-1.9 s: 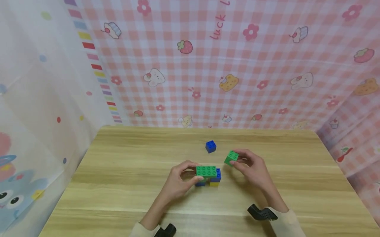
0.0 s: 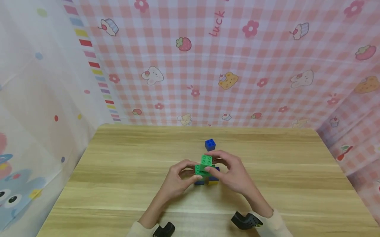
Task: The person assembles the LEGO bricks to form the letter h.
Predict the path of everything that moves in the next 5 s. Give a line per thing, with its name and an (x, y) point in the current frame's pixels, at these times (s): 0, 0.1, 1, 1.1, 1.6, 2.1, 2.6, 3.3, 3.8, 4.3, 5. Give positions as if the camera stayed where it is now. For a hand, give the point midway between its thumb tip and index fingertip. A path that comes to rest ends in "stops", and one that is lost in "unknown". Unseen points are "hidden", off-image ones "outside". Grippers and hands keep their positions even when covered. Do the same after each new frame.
small green square LEGO brick: (206, 163) (205, 163) (202, 166) (202, 166) (201, 167) (201, 167) (201, 167) (201, 167) (199, 167) (195, 166) (193, 165)
right hand: (203, 160) (202, 160) (199, 162) (198, 162) (198, 163) (198, 164) (197, 164) (198, 163) (196, 163) (206, 153) (215, 145)

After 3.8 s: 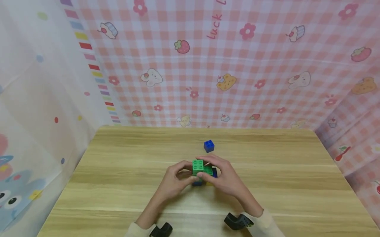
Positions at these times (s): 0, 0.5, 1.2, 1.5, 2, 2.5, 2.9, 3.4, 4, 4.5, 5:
right hand: (195, 164) (205, 153) (213, 146) (213, 143) (210, 141) (207, 142) (206, 143) (206, 143) (207, 146) (208, 147) (210, 149)

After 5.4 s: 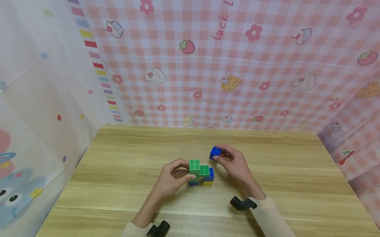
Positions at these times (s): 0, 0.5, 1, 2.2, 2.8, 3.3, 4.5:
small blue square LEGO brick: (215, 154) (215, 154) (215, 154) (208, 154) (203, 157) (199, 159) (198, 160)
right hand: (212, 150) (213, 150) (212, 150) (205, 151) (200, 153) (197, 155) (197, 156)

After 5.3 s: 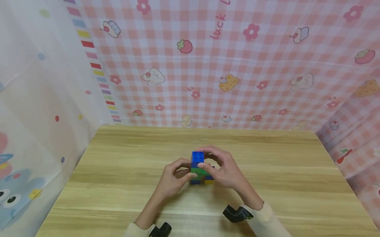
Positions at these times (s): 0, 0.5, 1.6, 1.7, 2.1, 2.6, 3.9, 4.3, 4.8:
right hand: (196, 156) (194, 157) (195, 156) (197, 156) (201, 161) (205, 164) (210, 171) stops

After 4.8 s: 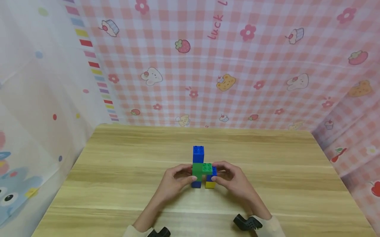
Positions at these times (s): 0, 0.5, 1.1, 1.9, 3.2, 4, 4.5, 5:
small green square LEGO brick: (198, 167) (198, 165) (198, 161) stops
small blue square LEGO brick: (198, 154) (198, 152) (198, 147) (198, 144) (198, 148) stops
left hand: (195, 170) (194, 169) (194, 168) (194, 169) (194, 172) (194, 172) (193, 169) (185, 163)
right hand: (210, 169) (210, 169) (211, 168) (211, 168) (211, 169) (211, 169) (212, 167) (217, 165)

